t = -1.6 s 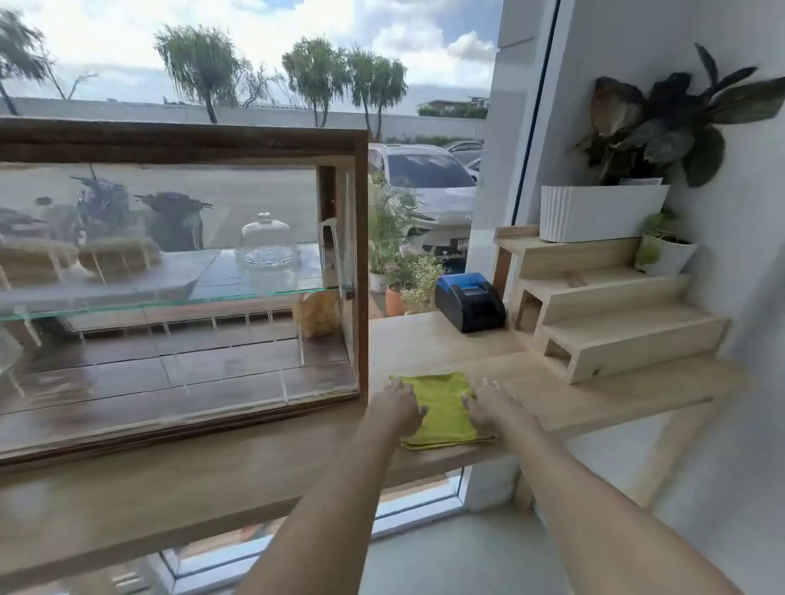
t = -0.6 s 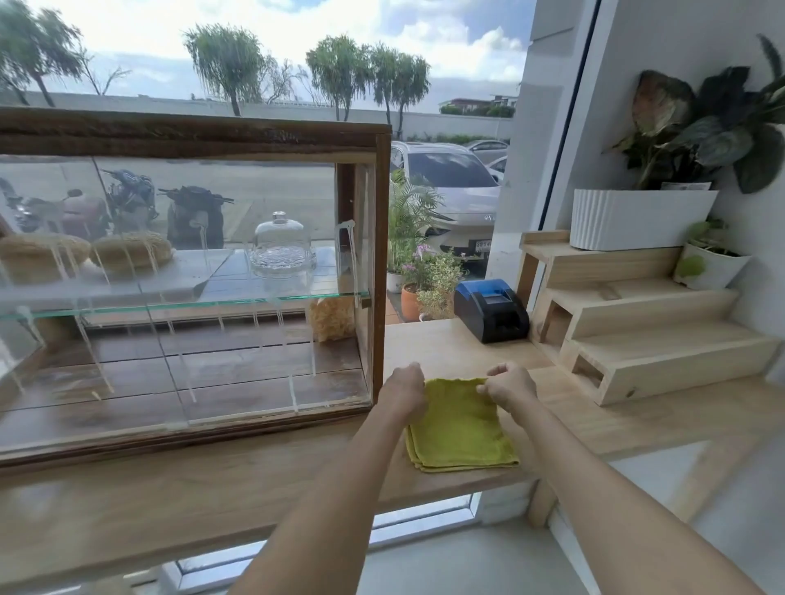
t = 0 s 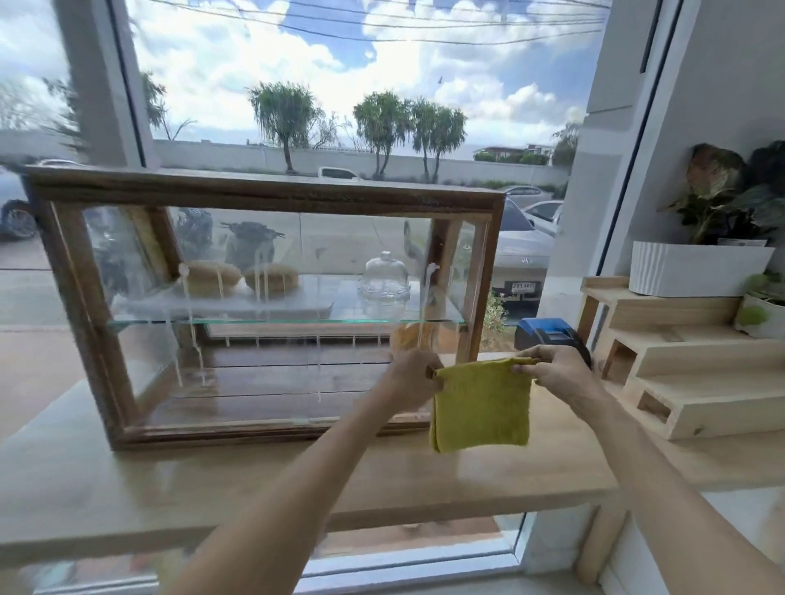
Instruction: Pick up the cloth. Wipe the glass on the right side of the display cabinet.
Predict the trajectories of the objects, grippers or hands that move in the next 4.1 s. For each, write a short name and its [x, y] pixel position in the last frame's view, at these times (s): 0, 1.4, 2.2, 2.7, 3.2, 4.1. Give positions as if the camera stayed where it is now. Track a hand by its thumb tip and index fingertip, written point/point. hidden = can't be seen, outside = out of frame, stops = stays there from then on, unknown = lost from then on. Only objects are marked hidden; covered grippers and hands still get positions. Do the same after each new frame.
yellow-green cleaning cloth: [482, 404] [425, 267] [440, 275] [429, 331] [418, 404] [423, 269]
left hand: [441, 380]/[442, 378] [380, 223]/[368, 207] [405, 220]/[373, 180] [407, 218]/[373, 186] [408, 219]/[374, 184] [375, 217]/[343, 178]
right hand: [510, 367]/[512, 362] [435, 263]/[466, 237] [434, 270]/[446, 229] [419, 333]/[410, 302] [410, 409]/[388, 391] [414, 274]/[397, 234]

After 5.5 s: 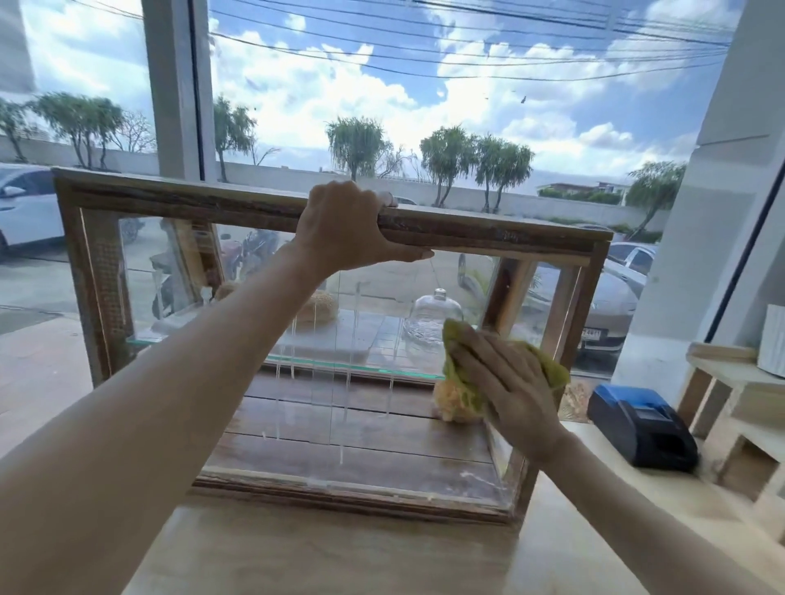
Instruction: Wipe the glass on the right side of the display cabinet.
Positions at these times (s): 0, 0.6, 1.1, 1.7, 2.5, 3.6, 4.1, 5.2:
yellow-green cleaning cloth: [493, 368] [480, 342] [457, 483] [473, 318] [408, 374] [447, 317] [372, 311] [392, 324]
left hand: [434, 254]/[395, 208] [438, 250]/[395, 211] [438, 254]/[397, 211] [395, 246]/[357, 209] [395, 244]/[359, 213] [368, 242]/[334, 207] stops
right hand: [471, 366]/[458, 338] [473, 337]/[447, 298] [447, 483]/[422, 473] [466, 319]/[445, 270] [393, 371]/[371, 338] [438, 318]/[412, 279] [362, 313]/[331, 270] [376, 317]/[352, 290]

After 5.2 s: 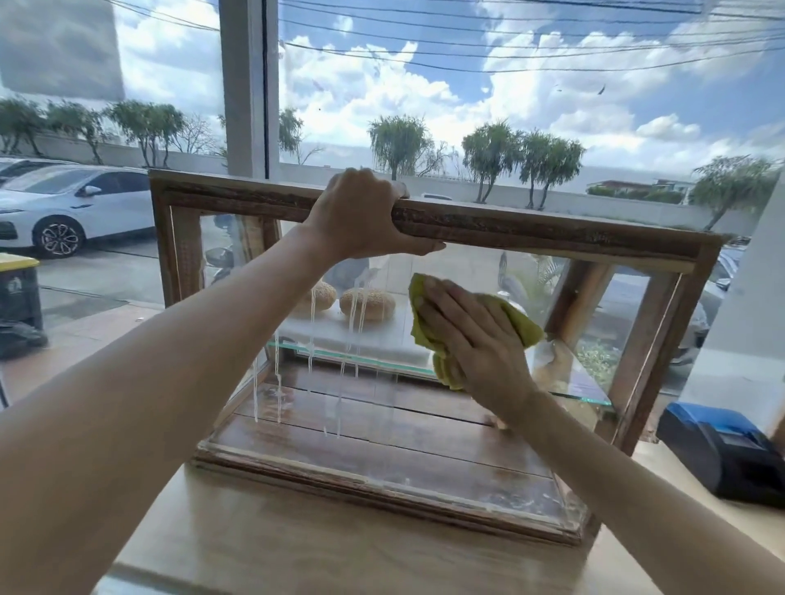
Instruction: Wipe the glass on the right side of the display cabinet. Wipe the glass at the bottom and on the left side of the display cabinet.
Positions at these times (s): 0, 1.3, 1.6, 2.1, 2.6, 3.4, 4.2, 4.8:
yellow-green cleaning cloth: [464, 328] [482, 497] [554, 517] [605, 525] [580, 518] [629, 383] [558, 535] [572, 594]
left hand: [446, 241]/[404, 210] [457, 253]/[405, 215] [490, 257]/[435, 219] [545, 265]/[478, 225] [545, 263]/[482, 225] [548, 264]/[488, 219] [550, 265]/[492, 216] [550, 266]/[481, 225]
right hand: [446, 320]/[423, 291] [486, 516]/[448, 499] [560, 527]/[517, 504] [599, 539]/[558, 505] [565, 534]/[536, 482] [628, 393]/[639, 344] [567, 554]/[570, 498] [557, 583]/[557, 542]

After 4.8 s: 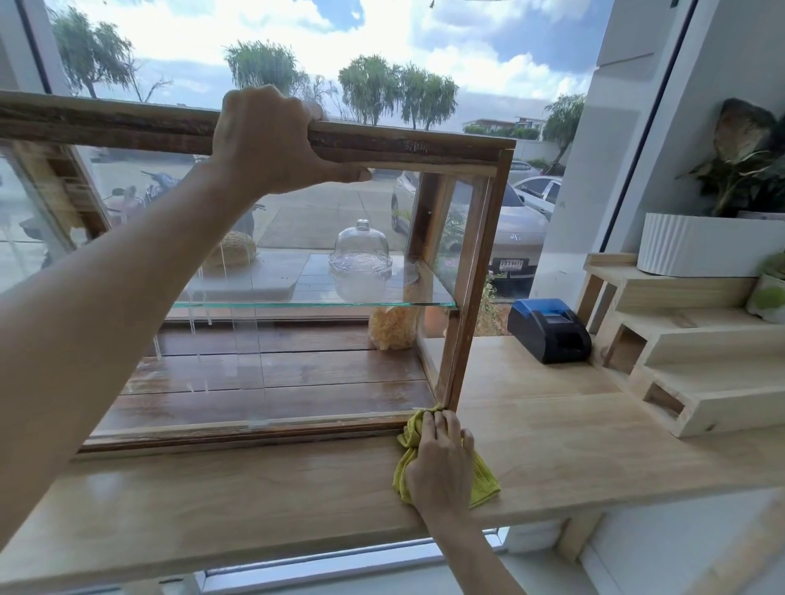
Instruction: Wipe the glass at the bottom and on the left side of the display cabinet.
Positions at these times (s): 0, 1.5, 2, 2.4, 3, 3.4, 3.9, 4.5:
yellow-green cleaning cloth: [439, 460] [350, 466] [352, 441] [405, 445] [472, 445] [466, 449] [455, 405] [418, 381]
right hand: [427, 456]/[428, 426] [351, 457]/[331, 417] [333, 446]/[313, 434] [398, 438]/[368, 410] [442, 432]/[429, 397] [442, 431]/[424, 403] [456, 441]/[441, 401] [433, 381]/[423, 336]

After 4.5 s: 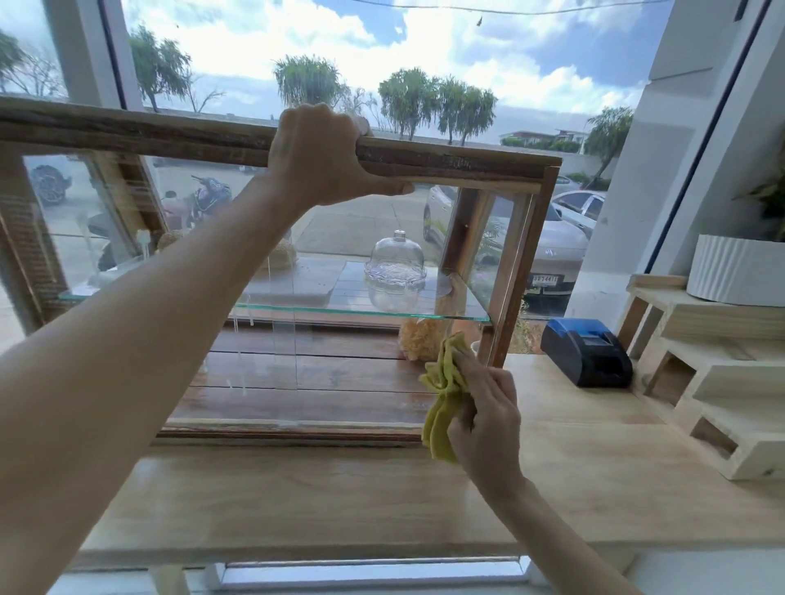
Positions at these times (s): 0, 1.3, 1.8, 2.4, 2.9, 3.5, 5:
yellow-green cleaning cloth: [448, 395] [319, 408] [317, 247] [275, 237] [264, 316] [277, 424] [286, 405]
left hand: [419, 188]/[359, 151] [276, 170]/[263, 125] [156, 164]/[149, 110] [162, 161]/[155, 121] stops
right hand: [462, 397]/[455, 350] [302, 418]/[284, 407] [317, 239]/[299, 210] [262, 234]/[233, 192] [254, 317]/[227, 283] [274, 424]/[243, 412] [275, 405]/[252, 386]

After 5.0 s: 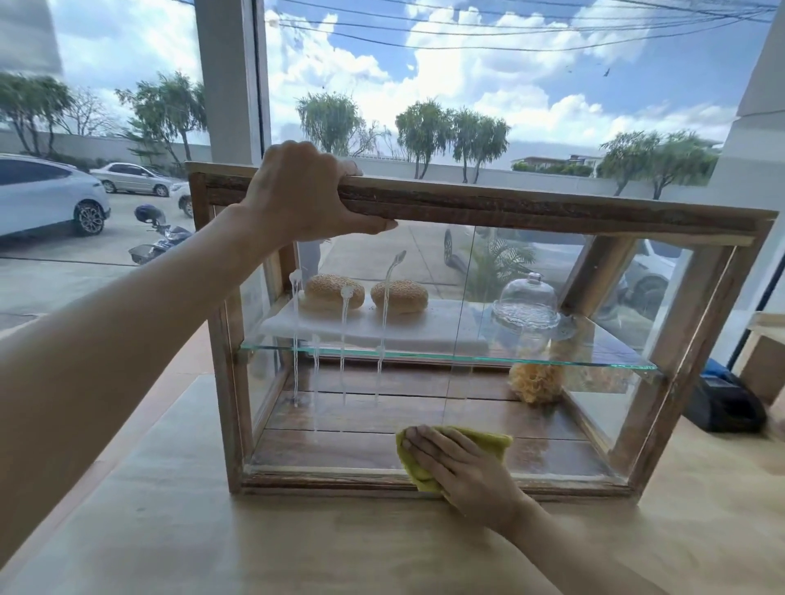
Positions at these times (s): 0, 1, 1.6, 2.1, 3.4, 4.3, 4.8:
yellow-green cleaning cloth: [448, 458] [432, 380] [420, 477] [441, 320] [363, 461] [383, 278] [362, 352]
left hand: [401, 224]/[359, 185] [396, 222]/[357, 184] [398, 223]/[355, 186] [351, 220]/[323, 173] [347, 211]/[318, 179] [347, 215]/[317, 175] [345, 215]/[323, 171]
right hand: [435, 457]/[408, 436] [428, 372]/[404, 346] [419, 489]/[386, 478] [446, 311]/[434, 279] [367, 466]/[335, 445] [404, 269]/[364, 240] [370, 347]/[335, 323]

